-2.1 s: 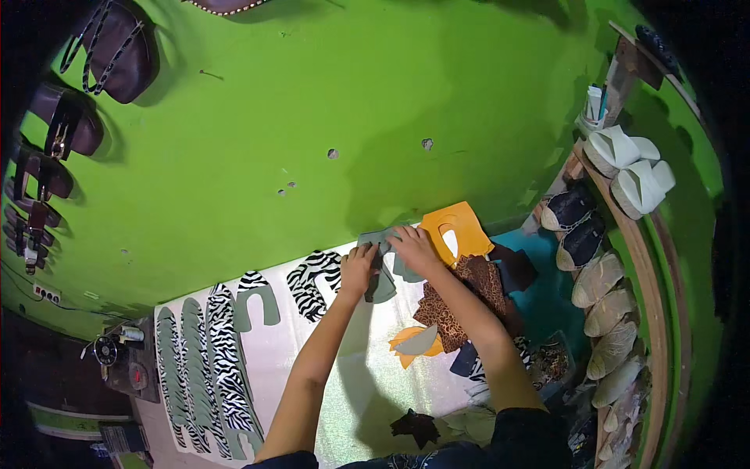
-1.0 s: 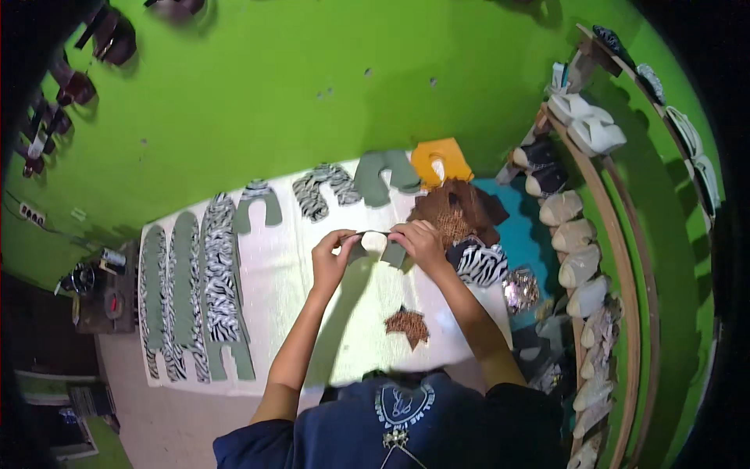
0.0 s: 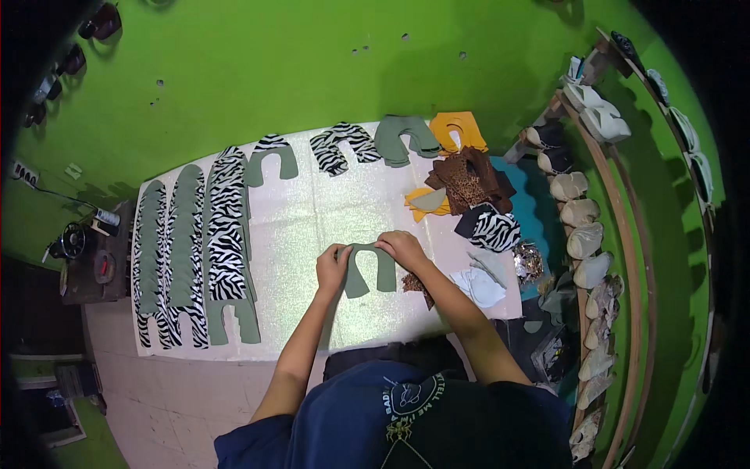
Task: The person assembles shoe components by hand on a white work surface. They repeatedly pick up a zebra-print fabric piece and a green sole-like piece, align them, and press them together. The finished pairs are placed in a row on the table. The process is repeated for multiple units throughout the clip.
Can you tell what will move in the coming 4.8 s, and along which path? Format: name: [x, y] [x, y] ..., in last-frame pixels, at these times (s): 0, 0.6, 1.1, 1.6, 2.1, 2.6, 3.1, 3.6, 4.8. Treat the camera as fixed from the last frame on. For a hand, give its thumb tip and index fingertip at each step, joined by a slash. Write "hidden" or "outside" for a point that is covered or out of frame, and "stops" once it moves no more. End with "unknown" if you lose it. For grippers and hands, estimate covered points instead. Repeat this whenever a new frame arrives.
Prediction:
zebra-print toe cap piece: [496, 230] [496, 230] [496, 230] [500, 228] [500, 229] [495, 242] [489, 256] [480, 242] [361, 242]
left hand: [350, 247]/[346, 248] [399, 242]/[395, 226] [480, 248]/[483, 239] [490, 245]/[501, 226] [492, 244]/[503, 227] [491, 240]/[502, 233] [479, 250]/[497, 237] [472, 252]/[480, 241] [346, 247]/[342, 246]
right hand: [376, 245]/[381, 243] [414, 247]/[417, 241] [491, 249]/[492, 246] [500, 236]/[515, 226] [500, 238]/[511, 233] [492, 251]/[498, 247] [486, 265]/[491, 256] [481, 254]/[487, 241] [378, 245]/[374, 237]

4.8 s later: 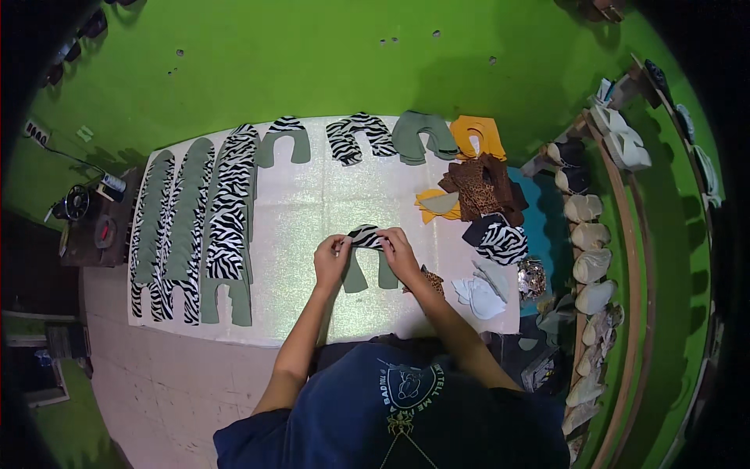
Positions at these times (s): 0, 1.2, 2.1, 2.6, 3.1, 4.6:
left hand: [350, 240]/[345, 238] [355, 252]/[346, 235] [351, 260]/[333, 240] stops
right hand: [382, 242]/[379, 233] [387, 224]/[382, 218] [378, 227]/[372, 222] stops

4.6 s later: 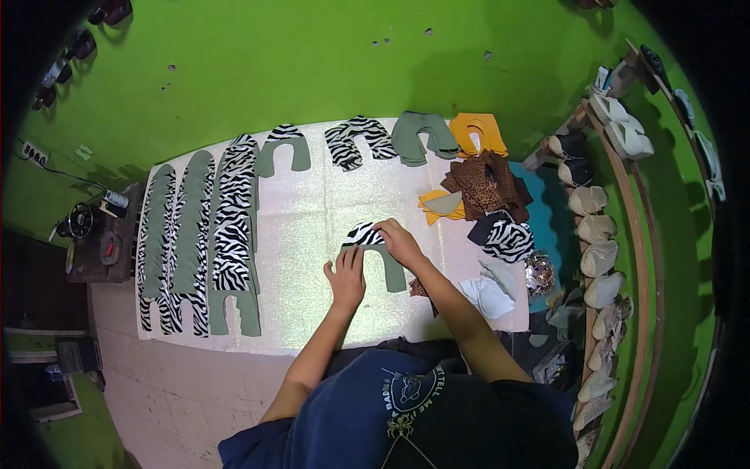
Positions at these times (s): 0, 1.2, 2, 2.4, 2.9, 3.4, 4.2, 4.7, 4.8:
green U-shaped shoe upper piece: [371, 247] [373, 248] [374, 248] [389, 250] [371, 249] [347, 250] [392, 254] [365, 249] [367, 248]
left hand: [357, 268]/[360, 248] [359, 269]/[363, 245] [364, 264]/[364, 240] [368, 266]/[365, 243] [366, 265]/[363, 241] [374, 254]/[372, 232] [369, 257]/[356, 230] [365, 253]/[353, 229] [363, 253]/[353, 230]

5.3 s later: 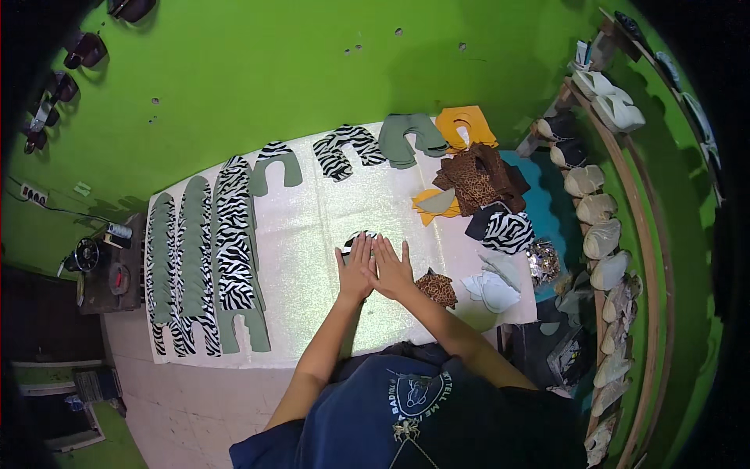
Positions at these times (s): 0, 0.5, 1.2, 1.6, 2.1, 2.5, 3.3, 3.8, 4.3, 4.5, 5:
green U-shaped shoe upper piece: [347, 258] [363, 255] [369, 254] [367, 256] [363, 256] [329, 247] [284, 192] [283, 176] stops
zebra-print toe cap piece: [357, 238] [363, 241] [367, 242] [365, 243] [359, 244] [323, 234] [283, 180] [282, 166] stops
left hand: [373, 260]/[367, 238] [357, 267]/[347, 245] [353, 259]/[348, 245] [349, 256]/[337, 249] [342, 257]/[337, 255] [307, 251]/[303, 247] [267, 192]/[264, 191] [268, 175]/[265, 175] [270, 175]/[262, 176] [270, 184]/[260, 185] [267, 193]/[257, 192]

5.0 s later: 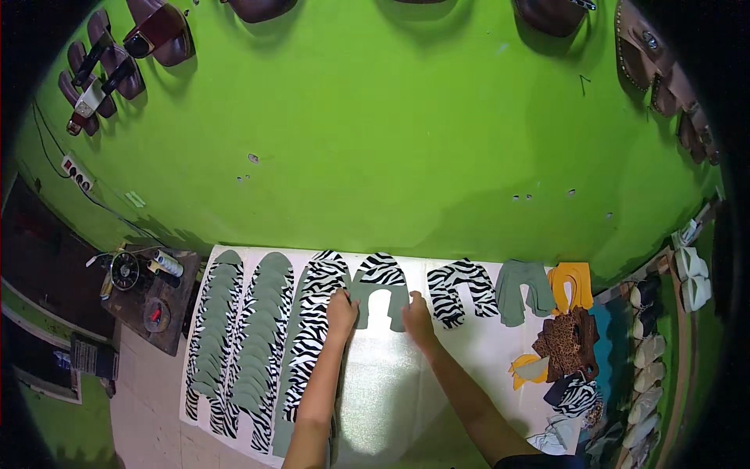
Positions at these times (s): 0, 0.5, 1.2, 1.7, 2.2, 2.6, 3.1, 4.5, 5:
left hand: [356, 301]/[346, 296] [360, 301]/[350, 296] [357, 296]/[350, 291] [376, 278]/[355, 272] [376, 273]/[359, 274] [370, 302]/[351, 302] [365, 306]/[348, 311] [484, 330]/[486, 321] [492, 296]/[507, 265]
right hand: [403, 308]/[410, 295] [409, 308]/[414, 296] [406, 307]/[414, 298] [400, 282]/[411, 272] [406, 281]/[414, 272] [405, 289]/[414, 276] [405, 310]/[415, 295] [510, 335]/[507, 330] [530, 293]/[526, 281]

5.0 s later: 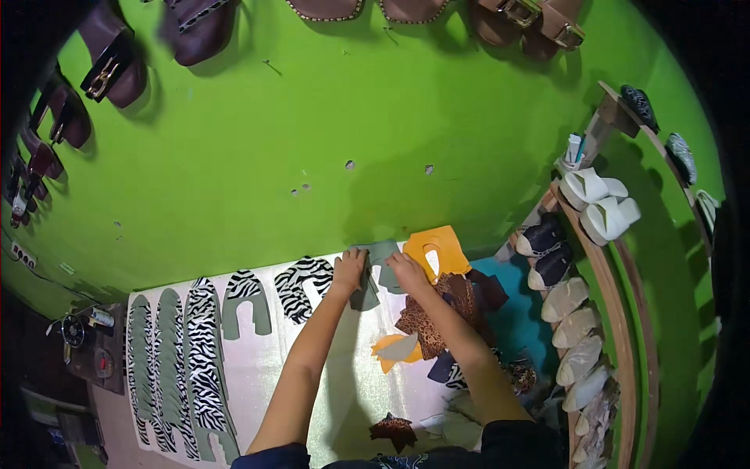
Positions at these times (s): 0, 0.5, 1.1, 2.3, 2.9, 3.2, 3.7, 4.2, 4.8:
green U-shaped shoe upper piece: [376, 251] [370, 253] [371, 295] [342, 378] stops
left hand: [356, 284]/[362, 251] [356, 288]/[360, 263] [355, 297]/[348, 295] [357, 414]/[351, 396] [369, 415]/[366, 395] [400, 404]/[399, 385] [444, 395]/[454, 382] [462, 379]/[462, 370] [454, 377]/[459, 367]
right hand: [395, 272]/[387, 261] [387, 262]/[380, 255] [393, 296]/[392, 290] [361, 420]/[363, 402] [374, 418]/[372, 402] [406, 407]/[404, 395] [467, 389]/[478, 379] [464, 378]/[491, 368] [456, 381]/[486, 364]

